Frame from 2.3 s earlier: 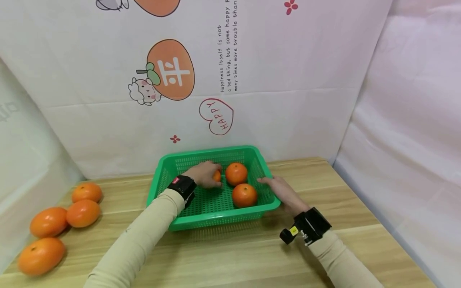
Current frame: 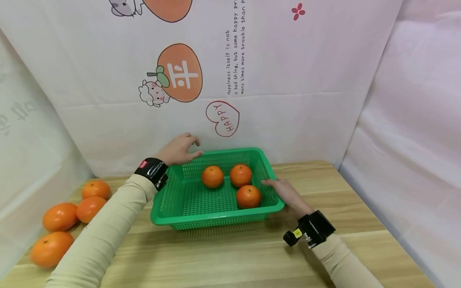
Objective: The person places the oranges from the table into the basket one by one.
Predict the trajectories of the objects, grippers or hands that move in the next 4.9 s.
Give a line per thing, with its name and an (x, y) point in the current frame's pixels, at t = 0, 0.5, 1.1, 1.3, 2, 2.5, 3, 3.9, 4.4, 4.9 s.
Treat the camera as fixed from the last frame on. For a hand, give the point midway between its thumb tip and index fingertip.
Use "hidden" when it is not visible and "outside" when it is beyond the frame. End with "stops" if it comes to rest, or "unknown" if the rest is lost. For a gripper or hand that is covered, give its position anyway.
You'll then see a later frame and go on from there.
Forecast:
orange: (53, 249) (53, 249) (53, 249) (53, 249) (53, 249) (53, 249) (55, 253) hidden hidden (80, 247)
left hand: (205, 151) (176, 147) (133, 174) (123, 191) (83, 219) (77, 232) (75, 244) unknown

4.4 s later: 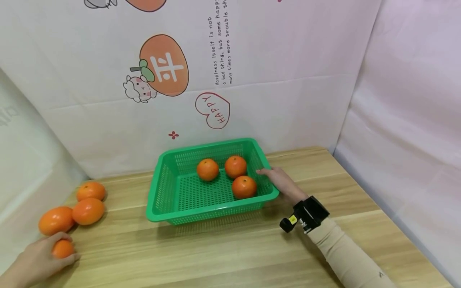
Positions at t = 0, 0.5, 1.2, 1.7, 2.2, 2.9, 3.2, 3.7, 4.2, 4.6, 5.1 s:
orange: hidden (76, 248) (108, 227) (130, 200) (146, 186) (176, 173) (191, 173) (208, 174) (215, 182) (217, 186) (217, 189)

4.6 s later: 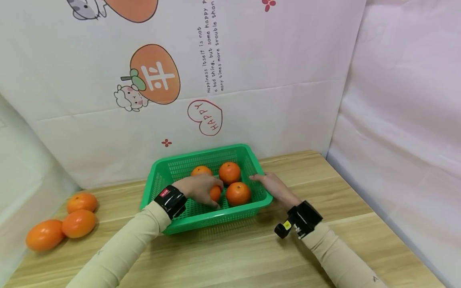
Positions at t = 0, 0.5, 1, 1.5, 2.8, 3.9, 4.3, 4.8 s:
left hand: (226, 200) (226, 202) (227, 202) (227, 201) (219, 195) (159, 161) (146, 169) (120, 188)

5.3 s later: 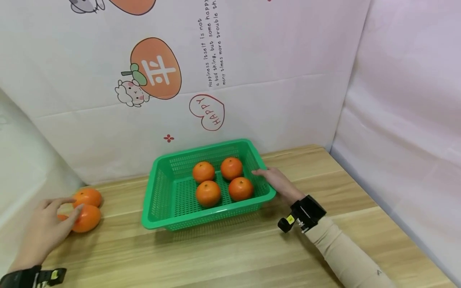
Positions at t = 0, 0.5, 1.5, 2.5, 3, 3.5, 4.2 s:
orange: (85, 218) (85, 218) hidden hidden hidden (126, 191) (162, 175)
left hand: (81, 204) (76, 213) unknown

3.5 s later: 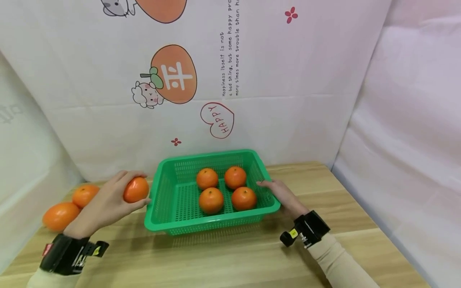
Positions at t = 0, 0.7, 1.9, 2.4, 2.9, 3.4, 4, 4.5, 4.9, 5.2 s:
orange: (135, 190) (171, 177) (187, 184) stops
left hand: (155, 187) (186, 179) (200, 186) (199, 188) (199, 188) (201, 183) (191, 168) (155, 158) (124, 174) (106, 183)

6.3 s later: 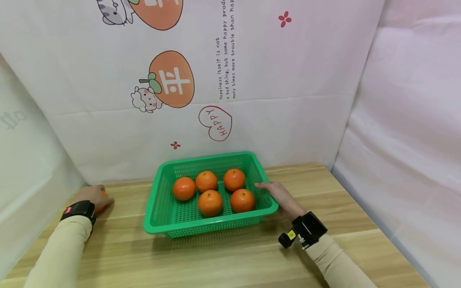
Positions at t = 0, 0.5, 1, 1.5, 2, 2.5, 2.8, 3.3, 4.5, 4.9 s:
orange: (96, 199) (99, 199) (102, 197) (110, 174) (140, 174) (172, 189) (183, 190) (188, 194) (186, 208) (181, 209)
left hand: (110, 196) (113, 195) (116, 194) (127, 178) (158, 177) (190, 195) (197, 195) (203, 201) (201, 212) (198, 214)

